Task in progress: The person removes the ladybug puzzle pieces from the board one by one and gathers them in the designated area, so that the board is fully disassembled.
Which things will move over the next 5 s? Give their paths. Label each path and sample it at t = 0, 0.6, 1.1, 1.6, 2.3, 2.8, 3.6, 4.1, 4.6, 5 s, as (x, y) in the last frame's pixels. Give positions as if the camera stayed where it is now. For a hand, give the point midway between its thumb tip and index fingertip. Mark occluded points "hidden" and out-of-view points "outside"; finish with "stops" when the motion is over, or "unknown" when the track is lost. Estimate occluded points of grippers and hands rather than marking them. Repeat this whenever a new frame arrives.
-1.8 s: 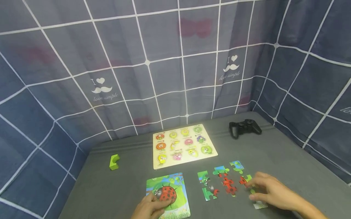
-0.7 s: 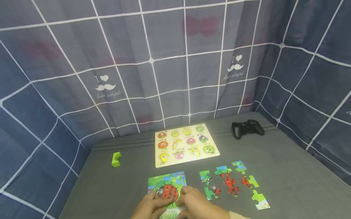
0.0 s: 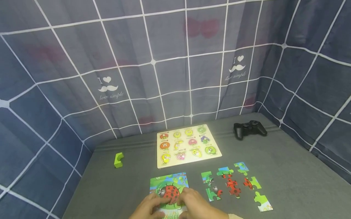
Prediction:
green and white grass edge puzzle piece with side tabs: (172, 212) (171, 210) (191, 202) (215, 193) (224, 192) (233, 193) (241, 205) (242, 206) stops
right hand: (177, 217) (172, 215) (192, 205) (219, 197) (229, 196) (238, 196) (246, 208) (246, 208) (245, 208) (220, 198)

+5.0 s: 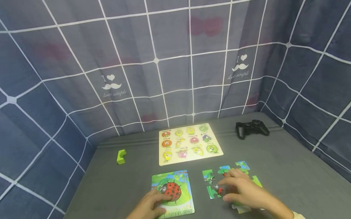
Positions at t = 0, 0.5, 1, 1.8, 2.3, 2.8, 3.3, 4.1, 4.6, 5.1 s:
green and white grass corner puzzle piece: hidden hidden hidden (162, 209) (162, 209) (159, 208) (158, 207) (227, 202) (223, 212) (221, 212)
left hand: (168, 208) (167, 206) (167, 204) (166, 206) (165, 206) (158, 210) stops
right hand: (220, 196) (188, 206) (169, 210) (164, 218) (163, 214) (162, 214) (161, 212) (232, 204) (229, 214) (227, 214)

